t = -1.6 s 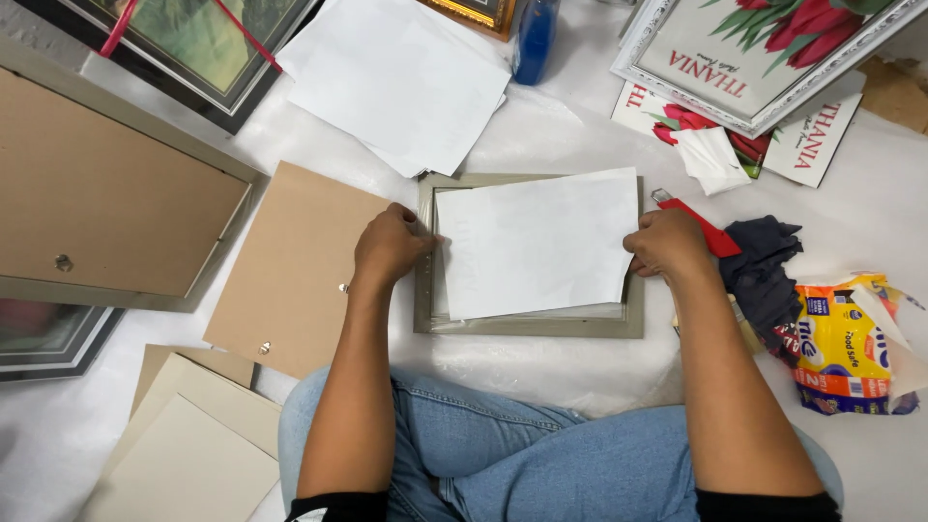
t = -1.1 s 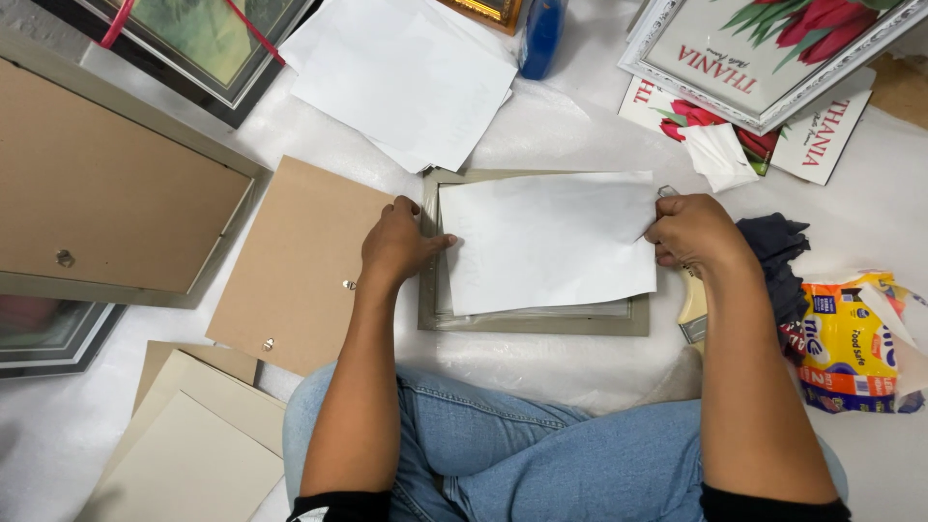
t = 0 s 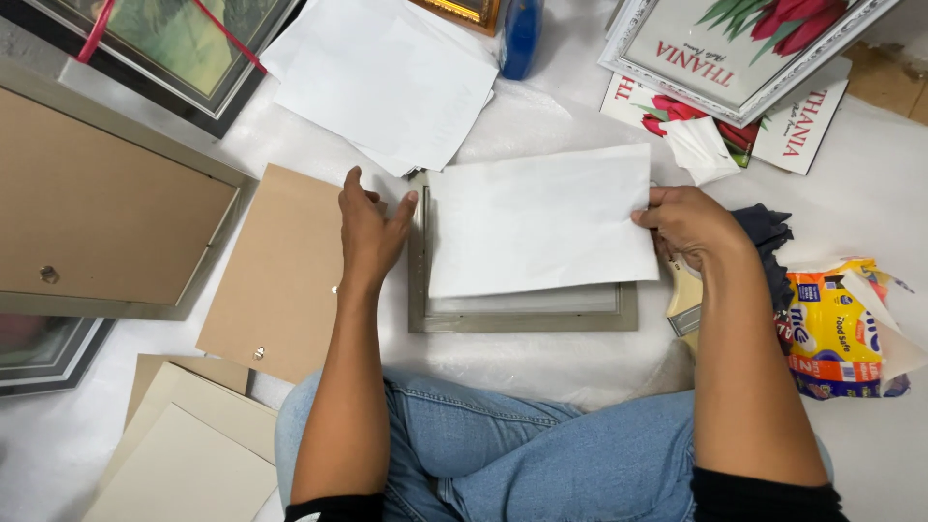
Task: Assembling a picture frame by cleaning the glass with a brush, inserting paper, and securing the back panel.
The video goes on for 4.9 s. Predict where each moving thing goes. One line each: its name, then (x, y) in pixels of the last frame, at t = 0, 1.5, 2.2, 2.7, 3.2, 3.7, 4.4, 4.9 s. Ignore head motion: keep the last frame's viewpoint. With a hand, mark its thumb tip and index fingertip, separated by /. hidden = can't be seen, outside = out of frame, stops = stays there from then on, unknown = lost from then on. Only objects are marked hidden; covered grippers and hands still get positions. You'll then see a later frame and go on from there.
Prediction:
white paper sheet: (541, 222) (585, 159) (526, 228) (524, 247) (523, 247) (515, 248) stops
left hand: (410, 198)/(356, 174) (404, 184)/(413, 199) (426, 255)/(423, 252) (425, 275)/(422, 273) (426, 263)/(396, 260) (428, 241)/(394, 246) (473, 260)/(449, 204) (468, 267)/(438, 204)
right hand: (643, 219)/(637, 200) (688, 191)/(684, 173) (616, 237)/(618, 220) (627, 259)/(623, 248) (625, 242)/(646, 228) (617, 233)/(638, 240) (567, 243)/(584, 207) (575, 252)/(598, 210)

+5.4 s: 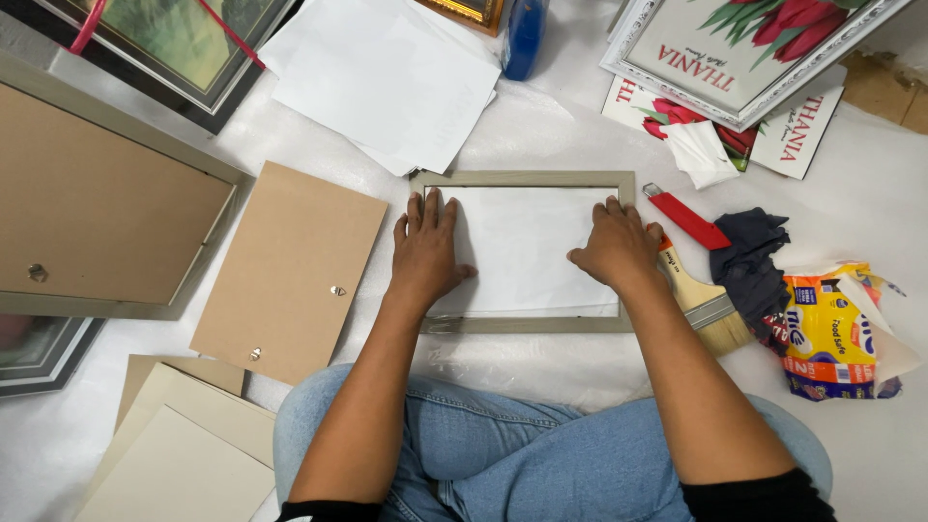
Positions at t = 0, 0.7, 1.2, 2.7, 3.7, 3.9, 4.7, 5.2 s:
left hand: (469, 275)/(449, 203) (466, 274)/(449, 204) (477, 286)/(459, 208) (550, 338)/(519, 294) (554, 323)/(550, 274) (570, 372)/(576, 318) (521, 371)/(468, 317) (528, 349)/(472, 314)
right hand: (580, 254)/(602, 211) (581, 254)/(600, 209) (579, 248)/(599, 208) (572, 212)/(574, 204) (554, 263)/(550, 231) (556, 262)/(550, 229) (558, 265)/(554, 231) (593, 286)/(585, 261)

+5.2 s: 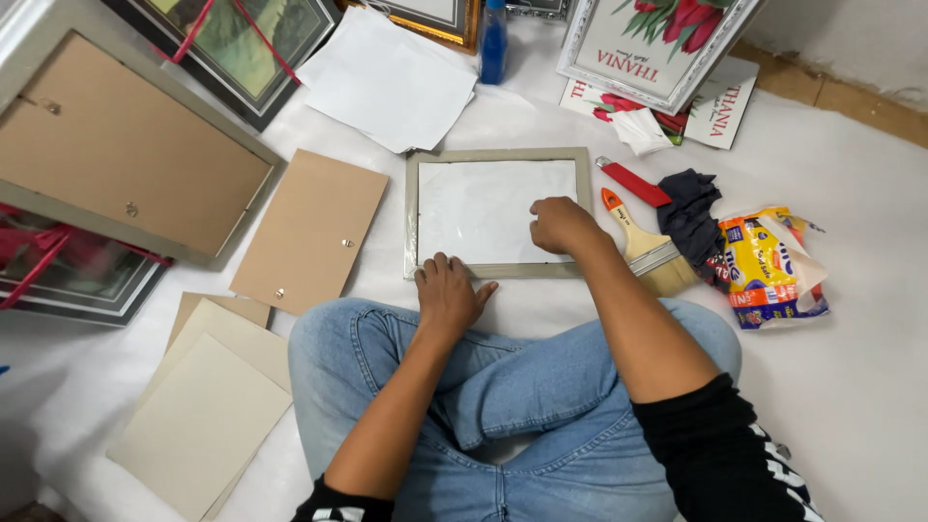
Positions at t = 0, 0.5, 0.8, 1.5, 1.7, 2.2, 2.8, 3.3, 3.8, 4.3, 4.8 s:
left hand: (494, 285)/(452, 261) (496, 301)/(463, 264) (491, 300)/(480, 298) (532, 317)/(498, 317) (518, 326)/(496, 317) (437, 245)/(435, 244) (426, 252)/(429, 250) (452, 227)/(439, 191) (454, 222)/(432, 180) (452, 216)/(436, 186) (462, 231)/(439, 179)
right hand: (540, 226)/(536, 214) (533, 293)/(531, 283) (539, 279)/(536, 264) (526, 268)/(515, 248) (530, 238)/(526, 222) (538, 248)/(530, 256) (529, 244)/(528, 246) (495, 228)/(503, 188) (498, 231)/(512, 183) (498, 232)/(512, 184) (505, 236)/(515, 185)

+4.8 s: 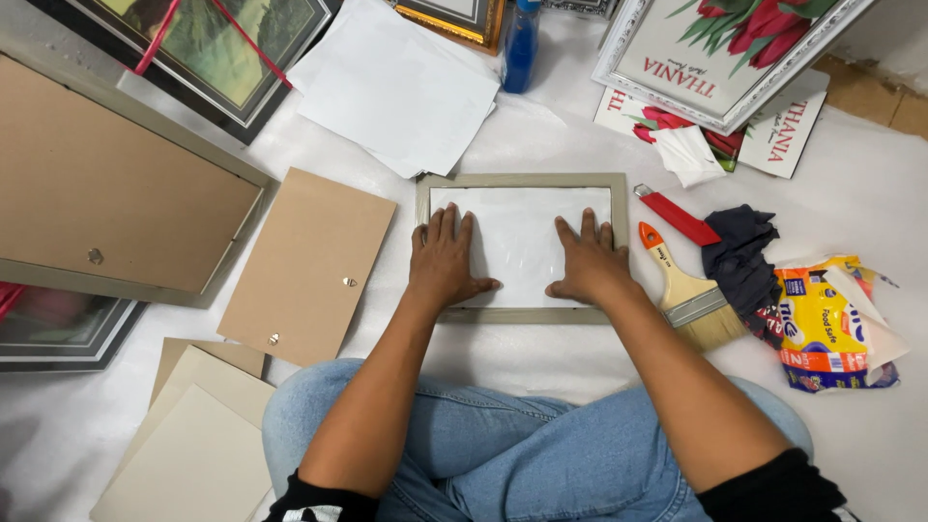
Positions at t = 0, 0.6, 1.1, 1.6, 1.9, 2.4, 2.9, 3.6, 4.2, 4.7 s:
small brown backing board with metal hangers: (307, 267) (307, 267) (307, 267) (307, 267) (307, 267) (307, 267) (307, 267) (307, 267) (303, 267) (285, 253)
left hand: (499, 285)/(468, 216) (474, 292)/(445, 216) (494, 278)/(458, 209) (502, 271)/(493, 230) (515, 290)/(494, 232) (509, 299)/(491, 228) (481, 300)/(476, 221) (463, 307)/(464, 224) (366, 281)/(322, 245) (310, 259)/(285, 216)
right hand: (552, 289)/(563, 220) (572, 298)/(575, 217) (560, 286)/(571, 220) (559, 287)/(573, 220) (560, 287)/(575, 219) (560, 286)/(574, 217) (572, 305)/(569, 218) (572, 302)/(572, 216) (557, 273)/(569, 217) (552, 228)/(569, 205)

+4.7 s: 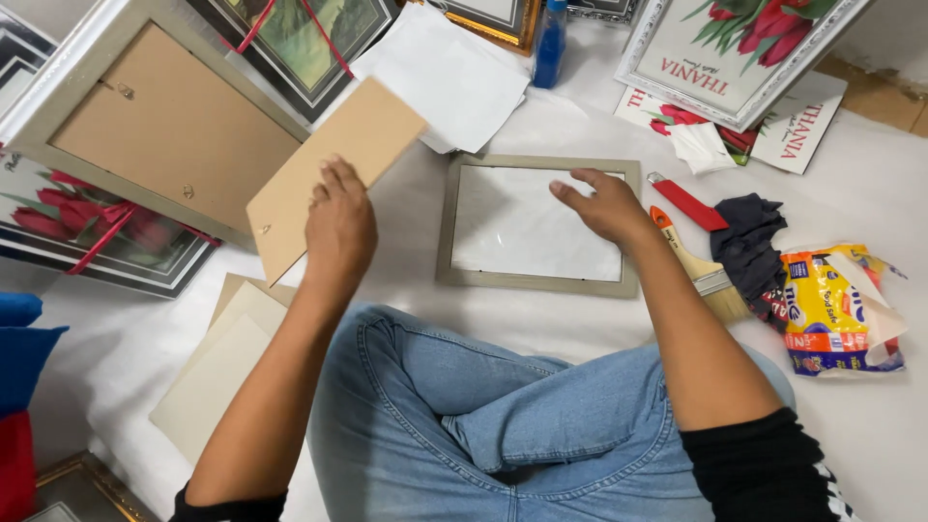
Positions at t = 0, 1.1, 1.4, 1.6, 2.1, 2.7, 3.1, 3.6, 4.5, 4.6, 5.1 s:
small brown backing board with metal hangers: (334, 177) (544, 227) (535, 232) (531, 229) (531, 225) (533, 222) (534, 220) (534, 221) (526, 222) stops
left hand: (349, 198)/(334, 160) (463, 224)/(451, 213) (457, 227)/(448, 216) (458, 226)/(449, 214) (512, 303)/(532, 234) (508, 281)/(533, 243) (509, 273)/(534, 243) (511, 274)/(525, 237) (443, 256)/(435, 252) (443, 259)/(435, 253) (440, 246)/(433, 250)
right hand: (553, 190)/(573, 179) (615, 229)/(634, 233) (597, 242)/(626, 224) (595, 242)/(621, 218) (598, 239)/(623, 215) (591, 233)/(621, 206) (576, 256)/(612, 211) (585, 284)/(598, 223) (526, 274)/(533, 223) (526, 269)/(527, 229) (501, 273)/(497, 233)

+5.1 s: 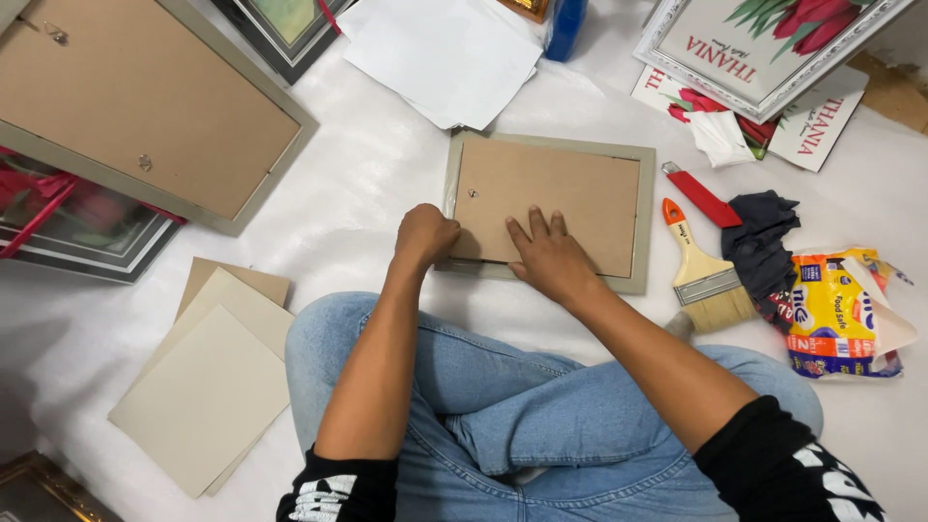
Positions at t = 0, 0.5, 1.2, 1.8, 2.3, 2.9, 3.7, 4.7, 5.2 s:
left hand: (449, 231)/(440, 235) (486, 269)/(469, 289) (496, 274)/(475, 289) (443, 230)/(426, 236) (439, 210)/(432, 210) (442, 209)/(437, 208) (439, 197)/(433, 204) (457, 239)/(439, 198) (455, 232)/(437, 198)
right hand: (515, 263)/(511, 219) (516, 261)/(517, 222) (517, 261)/(517, 222) (516, 261)/(516, 232) (504, 243)/(508, 227) (463, 202)/(468, 218) (465, 205)/(467, 219) (523, 264)/(524, 243) (544, 251)/(546, 222)

